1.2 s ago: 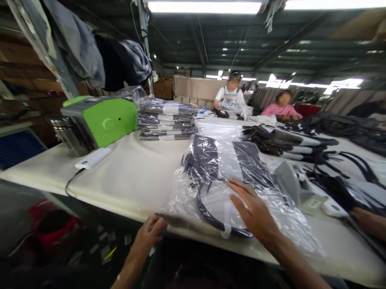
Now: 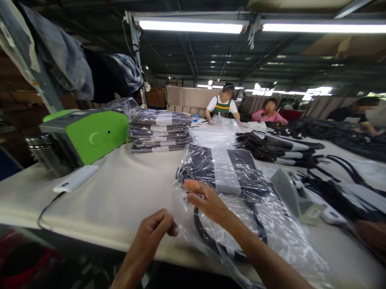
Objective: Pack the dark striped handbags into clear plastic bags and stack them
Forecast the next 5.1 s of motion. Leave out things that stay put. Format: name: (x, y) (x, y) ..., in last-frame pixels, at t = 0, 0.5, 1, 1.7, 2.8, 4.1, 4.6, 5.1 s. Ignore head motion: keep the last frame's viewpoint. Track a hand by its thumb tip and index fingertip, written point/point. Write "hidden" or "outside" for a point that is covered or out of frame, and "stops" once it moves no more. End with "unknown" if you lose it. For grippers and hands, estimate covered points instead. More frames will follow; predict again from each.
dark striped handbags in clear plastic bag: (226, 186) (226, 181) (225, 179) (226, 179) (225, 180) (222, 179) (225, 179) (225, 182)
left hand: (174, 215)/(174, 232) (191, 179)/(192, 177) (186, 176)/(186, 179) (213, 183)/(209, 182) (213, 181)/(208, 181) (213, 185)/(209, 182) (214, 182)/(209, 180) (185, 174)/(173, 168)
right hand: (187, 196)/(185, 182) (217, 184)/(218, 188) (220, 183)/(218, 185) (241, 184)/(239, 185) (327, 209)/(331, 214) (220, 188)/(229, 187) (246, 189)/(252, 179) (260, 180)/(265, 184)

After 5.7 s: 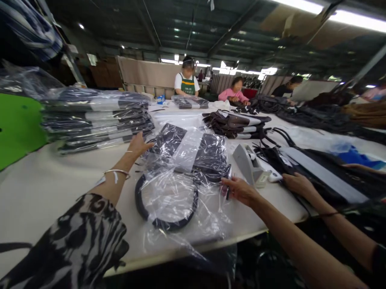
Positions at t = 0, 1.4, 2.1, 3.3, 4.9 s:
left hand: (153, 145)/(143, 134) (173, 209)/(171, 208) (180, 167)/(179, 169) (175, 167)/(174, 169) (174, 168)/(173, 168)
right hand: (220, 181)/(222, 181) (190, 172)/(191, 175) (188, 173)/(189, 175) (224, 182)/(224, 182) (237, 185)/(242, 189)

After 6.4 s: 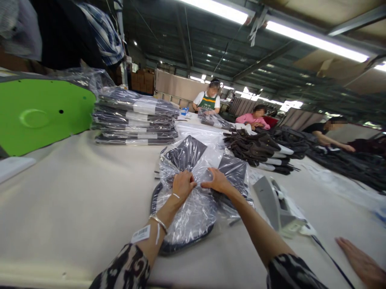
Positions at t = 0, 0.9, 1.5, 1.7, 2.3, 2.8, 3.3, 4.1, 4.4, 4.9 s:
left hand: (195, 183)/(192, 183) (189, 190)/(187, 189) (186, 187)/(187, 187) (191, 186)/(188, 187) (190, 187)/(189, 189) (189, 186)/(188, 188) (189, 187)/(189, 188) (187, 186)/(189, 184) (179, 179)/(181, 178) (158, 166)/(152, 162)
right hand: (203, 183)/(208, 166) (198, 185)/(204, 170) (226, 179)/(231, 167) (283, 195)/(288, 191) (295, 207)/(294, 210) (302, 240)/(308, 248) (206, 194)/(208, 196) (190, 182)/(188, 166) (186, 166)/(189, 156) (211, 160)/(210, 156)

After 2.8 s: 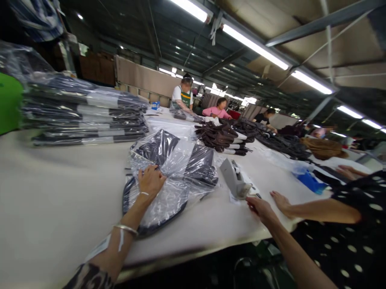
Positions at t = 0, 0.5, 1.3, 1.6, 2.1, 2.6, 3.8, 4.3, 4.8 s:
dark striped handbags in clear plastic bag: (173, 171) (170, 173) (173, 171) (173, 170) (173, 172) (176, 170) (135, 191) stops
left hand: (163, 177)/(163, 180) (163, 179)/(163, 180) (162, 178)/(163, 176) (152, 173)/(154, 172) (128, 163)/(120, 161) (150, 144)/(144, 149) (182, 215)/(185, 197) (184, 206)/(186, 204) (178, 226)/(183, 216)
right hand: (249, 198)/(252, 202) (178, 180)/(180, 182) (164, 174)/(161, 160) (158, 160)/(162, 151) (182, 151)/(182, 147) unknown

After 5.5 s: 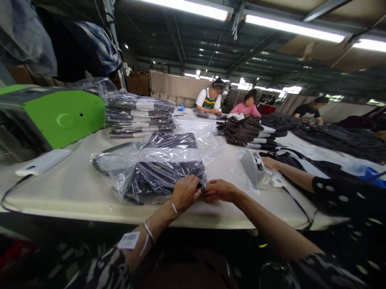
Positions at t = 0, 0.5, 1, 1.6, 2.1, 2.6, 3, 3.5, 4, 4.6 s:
left hand: (199, 188)/(198, 185) (192, 195)/(198, 187) (187, 197)/(195, 184) (185, 185)/(197, 182) (183, 186)/(196, 182) (183, 186)/(196, 181) (188, 186)/(197, 186) (195, 189)/(197, 188) (202, 186)/(203, 187) (203, 184)/(205, 185)
right hand: (204, 190)/(208, 187) (198, 193)/(201, 191) (194, 186)/(196, 187) (206, 182)/(206, 185) unknown

